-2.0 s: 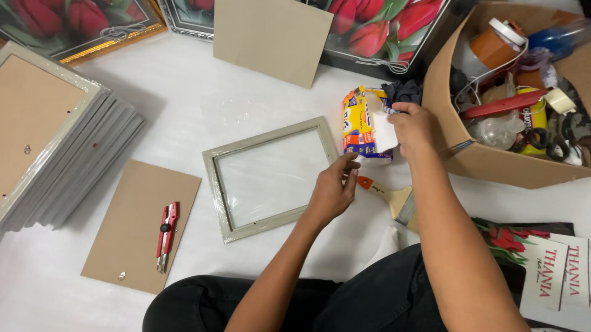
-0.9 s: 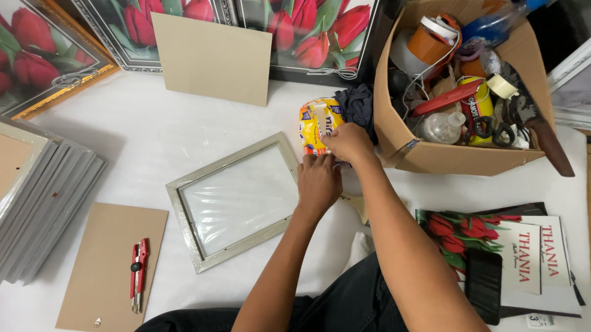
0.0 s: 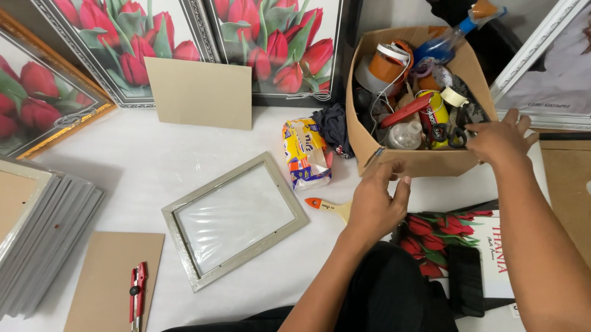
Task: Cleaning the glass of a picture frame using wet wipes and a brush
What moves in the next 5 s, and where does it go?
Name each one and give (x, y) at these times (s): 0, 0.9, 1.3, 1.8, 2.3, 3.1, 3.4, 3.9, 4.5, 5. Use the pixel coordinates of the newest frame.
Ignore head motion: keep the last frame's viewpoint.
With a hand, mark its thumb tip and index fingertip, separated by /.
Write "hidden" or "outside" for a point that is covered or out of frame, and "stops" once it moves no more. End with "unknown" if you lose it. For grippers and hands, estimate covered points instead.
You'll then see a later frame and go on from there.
crumpled white wipe: hidden (415, 135) (207, 194) (182, 222) (187, 217) (199, 215) (191, 221) (198, 215) (203, 221) (186, 223)
left hand: (405, 181)/(400, 166) (374, 199)/(368, 176) (210, 203)/(210, 189) (171, 229)/(179, 237) (186, 228)/(187, 225) (193, 225)/(190, 218) (194, 227)/(187, 224) (182, 229)/(170, 220) (187, 224)/(191, 221) (179, 220)/(192, 216)
right hand: (483, 155)/(472, 129) (431, 134)/(432, 127) (218, 194)/(220, 194) (189, 207)/(188, 208) (189, 205)/(202, 195) (217, 209)/(214, 200) (198, 217)/(209, 209) (198, 208)/(201, 195) (217, 210)/(215, 206) (192, 231)/(194, 217)

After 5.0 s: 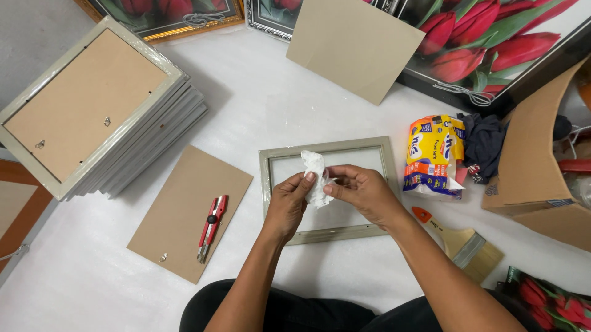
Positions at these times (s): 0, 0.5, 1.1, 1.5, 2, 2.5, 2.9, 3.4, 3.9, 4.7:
crumpled white wipe: (316, 178) (330, 186) (334, 189) (307, 196) (302, 207) (304, 194) (306, 185) hidden hidden (346, 191)
left hand: (314, 172)/(322, 172) (325, 182)/(322, 180) (306, 187)/(299, 168) (273, 174)/(264, 162) (279, 185)/(278, 169) (309, 205)/(310, 187) (397, 267)/(375, 197) (346, 215)/(339, 173) (260, 192)/(260, 177) (300, 190)/(301, 180)
right hand: (323, 191)/(323, 173) (337, 177)/(332, 180) (342, 196)/(336, 186) (298, 231)/(306, 205) (302, 239)/(300, 213) (300, 230)/(305, 202) (306, 226)/(305, 192) (305, 221)/(300, 191) (275, 202)/(275, 176) (345, 195)/(346, 185)

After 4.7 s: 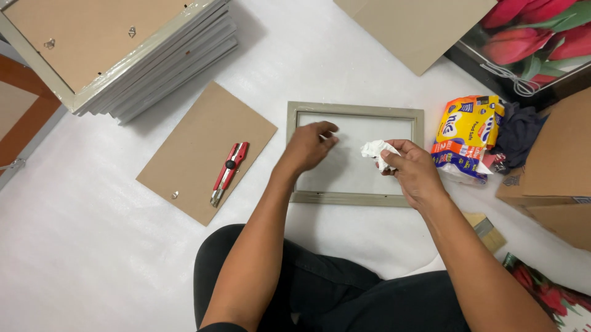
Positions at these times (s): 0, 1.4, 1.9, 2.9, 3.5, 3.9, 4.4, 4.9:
crumpled white wipe: (378, 152) (331, 163) (333, 164) (327, 163) (315, 173) (312, 165) (309, 155) (317, 121)
left hand: (334, 142)/(335, 133) (313, 123)/(305, 111) (320, 127)/(312, 114) (312, 124)/(304, 112) (301, 117)/(288, 95) (297, 117)/(291, 95) (296, 119)/(293, 97) (296, 119)/(295, 100)
right hand: (382, 153)/(383, 145) (362, 165)/(358, 154) (350, 153)/(348, 154) (333, 161)/(332, 165) (318, 181)/(317, 185) (313, 134)/(315, 133) (315, 162)/(314, 159) (316, 134)/(324, 138)

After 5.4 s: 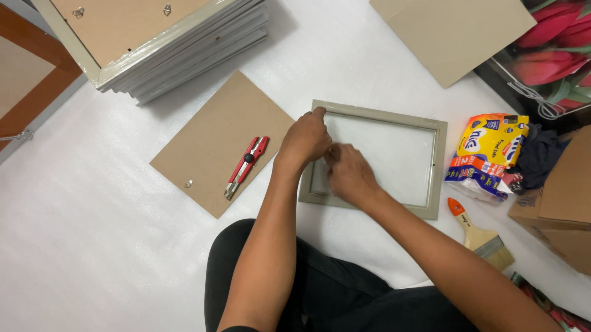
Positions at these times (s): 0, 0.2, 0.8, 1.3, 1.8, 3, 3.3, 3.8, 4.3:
crumpled white wipe: (327, 161) (324, 177) (328, 177) (333, 128) (322, 164) (347, 189) (352, 183) (359, 175) (352, 168)
left hand: (320, 134)/(320, 115) (322, 134)/(321, 118) (327, 134)/(321, 118) (328, 132)/(322, 119) (326, 132)/(322, 119) (347, 162)/(352, 151) (353, 183)/(357, 172) (346, 170)/(351, 167) (341, 161)/(346, 164)
right hand: (331, 168)/(330, 162) (333, 186)/(326, 184) (331, 187)/(325, 183) (332, 142)/(335, 143) (326, 167)/(327, 171) (354, 220)/(349, 194) (355, 217)/(355, 194) (359, 229)/(365, 222) (382, 203)/(377, 188)

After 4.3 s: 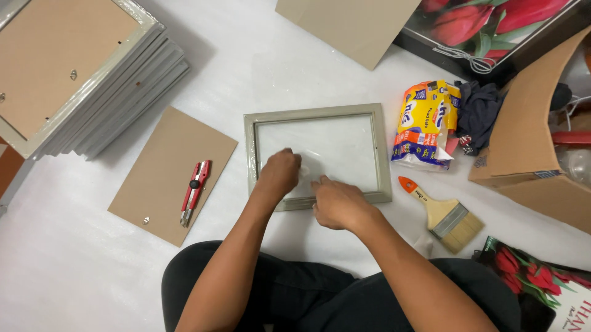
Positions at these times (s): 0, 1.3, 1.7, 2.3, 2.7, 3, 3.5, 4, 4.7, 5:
crumpled white wipe: (303, 172) hidden hidden (361, 114) (374, 149) (378, 182) (371, 111) (376, 157) (373, 141) (365, 111)
left hand: (290, 168)/(296, 170) (326, 132)/(324, 129) (327, 152)/(325, 154) (341, 125)/(344, 122) (353, 152)/(355, 147) (355, 186)/(355, 181) (351, 119)/(352, 119) (354, 160)/(354, 164) (351, 141)/(351, 143) (345, 116)/(345, 117)
right hand: (319, 204)/(319, 188) (392, 150)/(384, 130) (401, 142)/(393, 125) (400, 133)/(396, 124) (408, 130)/(405, 119) (407, 130)/(406, 118) (406, 119)/(407, 110) (420, 129)/(407, 116) (416, 126)/(402, 114) (412, 122)/(397, 111)

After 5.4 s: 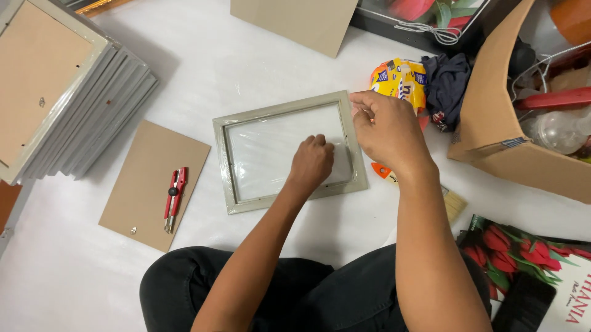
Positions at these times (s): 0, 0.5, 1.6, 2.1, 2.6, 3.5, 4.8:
crumpled white wipe: (334, 148) (334, 158) (334, 158) (329, 123) (332, 145) (327, 143) (313, 159)
left hand: (328, 152)/(328, 155) (330, 127)/(325, 118) (329, 141)/(328, 127) (325, 132)/(326, 119) (323, 151)/(323, 153) (317, 146)/(319, 148) (307, 162)/(308, 162)
right hand: (361, 115)/(353, 103) (361, 110)/(354, 99) (365, 106)/(355, 97) (357, 103)/(353, 94) (351, 101)/(347, 96) (344, 103)/(343, 97) (345, 105)/(336, 102)

